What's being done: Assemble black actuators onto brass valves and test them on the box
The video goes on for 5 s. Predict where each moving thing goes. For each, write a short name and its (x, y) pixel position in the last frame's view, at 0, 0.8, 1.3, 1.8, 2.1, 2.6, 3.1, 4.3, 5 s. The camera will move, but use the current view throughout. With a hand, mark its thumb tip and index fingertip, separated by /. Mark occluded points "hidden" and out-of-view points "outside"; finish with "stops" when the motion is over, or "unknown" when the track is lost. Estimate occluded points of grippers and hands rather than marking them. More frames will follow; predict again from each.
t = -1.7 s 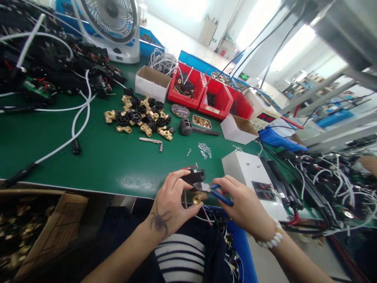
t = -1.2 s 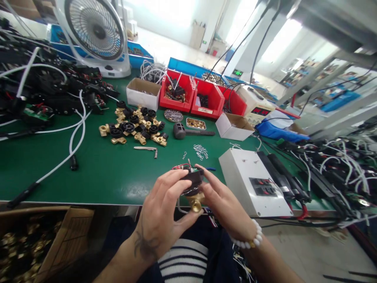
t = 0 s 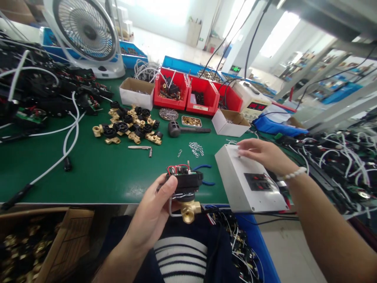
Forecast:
black actuator with brass valve: (185, 189) (195, 203) (199, 203) (197, 200) (196, 201) (197, 201) (194, 199) (187, 200) (185, 202)
left hand: (178, 174)/(186, 173) (185, 186)/(193, 186) (215, 222)/(193, 183) (185, 188)/(195, 179) (183, 186)/(194, 178) (185, 188)/(193, 178) (181, 183)/(195, 181) (170, 185)/(191, 189) (168, 180)/(193, 194)
right hand: (236, 152)/(236, 148) (234, 149)/(234, 151) (236, 147)/(238, 154) (237, 145)/(240, 155) (237, 146)/(240, 155) (237, 146)/(240, 155) (236, 145)/(240, 155) (240, 143)/(238, 152) (236, 146)/(238, 152)

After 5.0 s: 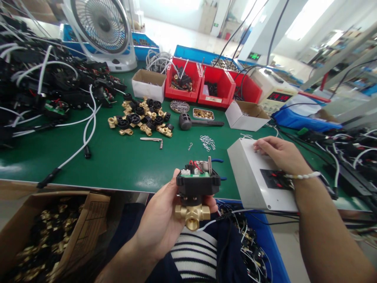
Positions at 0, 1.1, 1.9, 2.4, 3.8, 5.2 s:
black actuator with brass valve: (197, 194) (196, 188) (196, 187) (177, 199) (217, 202) (232, 216)
left hand: (179, 171)/(204, 186) (178, 171)/(203, 177) (177, 169)/(201, 174) (186, 183)/(206, 183) (206, 182)/(216, 174) (219, 199)/(224, 178)
right hand: (253, 139)/(254, 147) (252, 143)/(254, 148) (252, 143)/(254, 147) (250, 147)/(252, 147) unknown

